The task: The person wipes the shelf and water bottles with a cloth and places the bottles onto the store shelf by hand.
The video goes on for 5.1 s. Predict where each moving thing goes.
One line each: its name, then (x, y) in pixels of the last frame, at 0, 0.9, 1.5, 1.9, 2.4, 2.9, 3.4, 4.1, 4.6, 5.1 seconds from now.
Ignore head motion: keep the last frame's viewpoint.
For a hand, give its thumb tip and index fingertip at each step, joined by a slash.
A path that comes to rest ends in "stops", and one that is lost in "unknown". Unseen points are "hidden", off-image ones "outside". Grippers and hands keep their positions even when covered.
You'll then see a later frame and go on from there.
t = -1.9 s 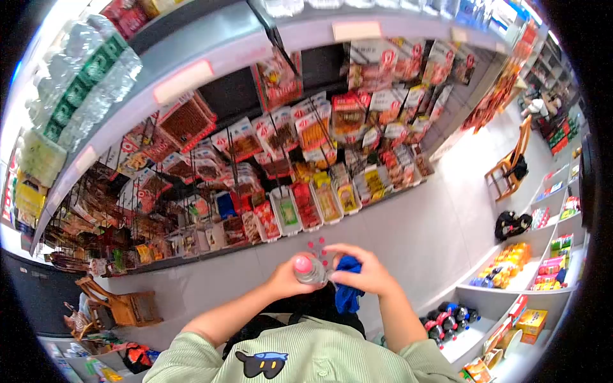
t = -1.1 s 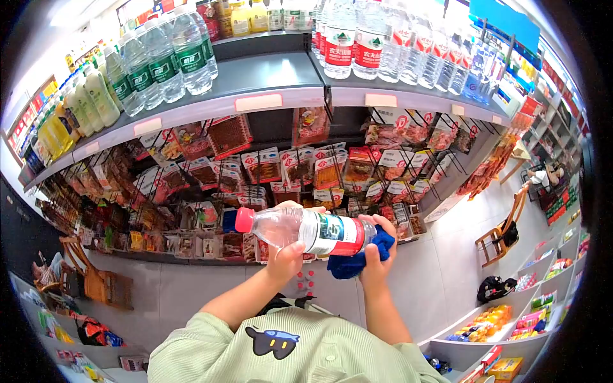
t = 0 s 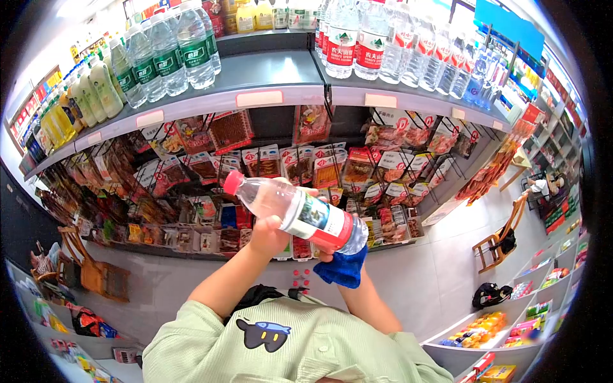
blue cleaning cloth: (342, 268) (336, 93) (296, 62) (293, 66) (292, 84) (313, 71) stops
red-capped water bottle: (298, 213) (271, 35) (284, 31) (287, 29) (295, 26) (296, 27) (299, 27) stops
left hand: (271, 210)/(287, 180) (280, 9)/outside (299, 16)/(269, 2) (290, 24)/(278, 18) (297, 24)/(285, 19) (297, 25)/(284, 13) (300, 25)/(284, 10) (302, 25)/(287, 11) (304, 25)/(285, 12) (307, 32)/(287, 21)
right hand: (350, 218)/(324, 215) (299, 60)/(313, 36) (278, 37)/(296, 28) (280, 41)/(297, 31) (277, 70)/(285, 66) (272, 72)/(277, 73) stops

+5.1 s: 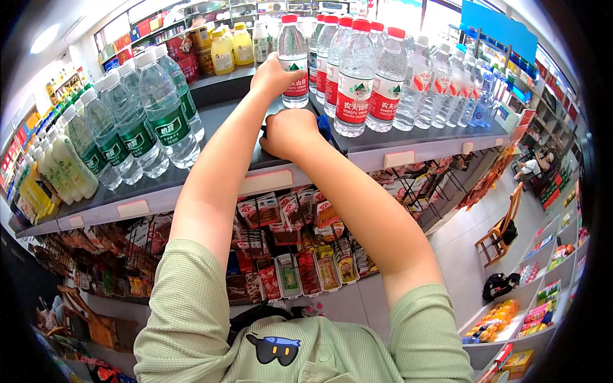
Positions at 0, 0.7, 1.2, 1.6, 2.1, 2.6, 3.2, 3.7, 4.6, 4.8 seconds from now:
blue cleaning cloth: (323, 127) (407, 277) (368, 344) (336, 345) (319, 340) (328, 337) (368, 337) (430, 330) (393, 355) (392, 353)
red-capped water bottle: (293, 62) (300, 83) stops
red-capped water bottle: hidden (319, 327) (319, 327) (319, 327) (321, 325) (327, 324) (346, 338) (345, 302) (380, 304) (376, 298)
left hand: (303, 71)/(275, 56) (302, 272)/(305, 273) (319, 322)/(318, 325) (313, 329)/(312, 331) (323, 322)/(324, 324) (321, 330)/(321, 327) (349, 341)/(352, 320) (324, 288)/(342, 279) (386, 324)/(423, 285) (378, 305)/(410, 271)
right hand: (269, 136)/(276, 133) (397, 268)/(385, 250) (363, 330)/(359, 326) (334, 333)/(334, 329) (318, 325)/(322, 321) (325, 331)/(326, 328) (364, 336)/(359, 323) (441, 319)/(448, 309) (410, 301)/(384, 321) (410, 311)/(374, 320)

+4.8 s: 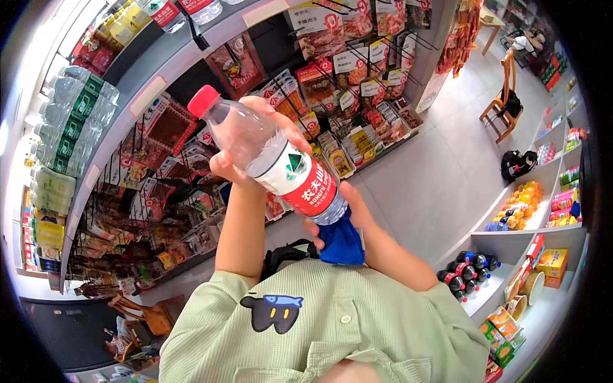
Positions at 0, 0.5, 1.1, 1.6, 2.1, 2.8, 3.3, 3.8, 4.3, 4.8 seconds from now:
blue cleaning cloth: (340, 241) (320, 206) (265, 226) (161, 32) (170, 32) (172, 48) (178, 49) (179, 50) (182, 51) (167, 25)
red-capped water bottle: (276, 161) (251, 138) (174, 134) (95, 46) (141, 14) (146, 14) (155, 6) (155, 6) (156, 5) (163, 5)
left hand: (215, 154)/(269, 104) (223, 128)/(211, 100) (177, 137)/(148, 102) (84, 28)/(67, 28) outside/(121, 3) (153, 25)/(145, 23) (161, 15)/(152, 14) (160, 16)/(155, 12) (159, 17)/(154, 10) (160, 21)/(150, 19)
right hand: (347, 175)/(303, 196) (312, 176)/(313, 141) (252, 225)/(232, 208) (143, 16)/(129, 6) (145, 22)/(148, 5) (148, 38)/(158, 5) (152, 35)/(169, 0) (153, 36)/(169, 3) (156, 35)/(168, 1) (153, 4)/outside

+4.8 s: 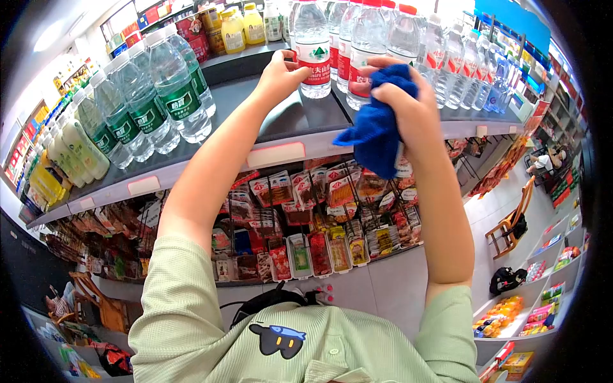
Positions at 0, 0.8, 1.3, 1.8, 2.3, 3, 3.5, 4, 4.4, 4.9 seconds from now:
blue cleaning cloth: (377, 123) (429, 208) (416, 273) (358, 327) (333, 313) (341, 315) (368, 317) (427, 312) (392, 318) (390, 335)
red-capped water bottle: (312, 48) (310, 49) (341, 75) stops
red-capped water bottle: hidden (329, 301) (329, 301) (329, 301) (329, 301) (336, 302) (349, 307) (349, 276) (367, 287) (375, 292)
left hand: (310, 69)/(292, 53) (320, 77)/(300, 58) (325, 222)/(321, 223) (318, 301)/(317, 304) (329, 297)/(327, 298) (330, 310)/(336, 298) (353, 309)/(356, 293) (329, 258)/(343, 257) (354, 284)/(352, 258) (398, 322)/(405, 272)
right hand: (380, 87)/(372, 61) (434, 182)/(430, 161) (415, 254)/(414, 239) (358, 313)/(358, 308) (332, 299)/(336, 295) (335, 308)/(337, 303) (366, 309)/(364, 290) (443, 304)/(446, 291) (416, 297)/(407, 280) (408, 287)/(380, 302)

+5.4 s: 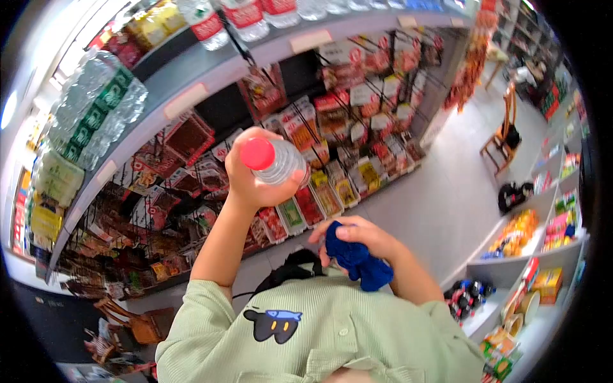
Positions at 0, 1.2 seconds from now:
blue cleaning cloth: (357, 259) (248, 51)
red-capped water bottle: (275, 162) (202, 20)
left hand: (296, 170)/(266, 136) outside
right hand: (338, 235)/(320, 236) (216, 36)/(222, 9)

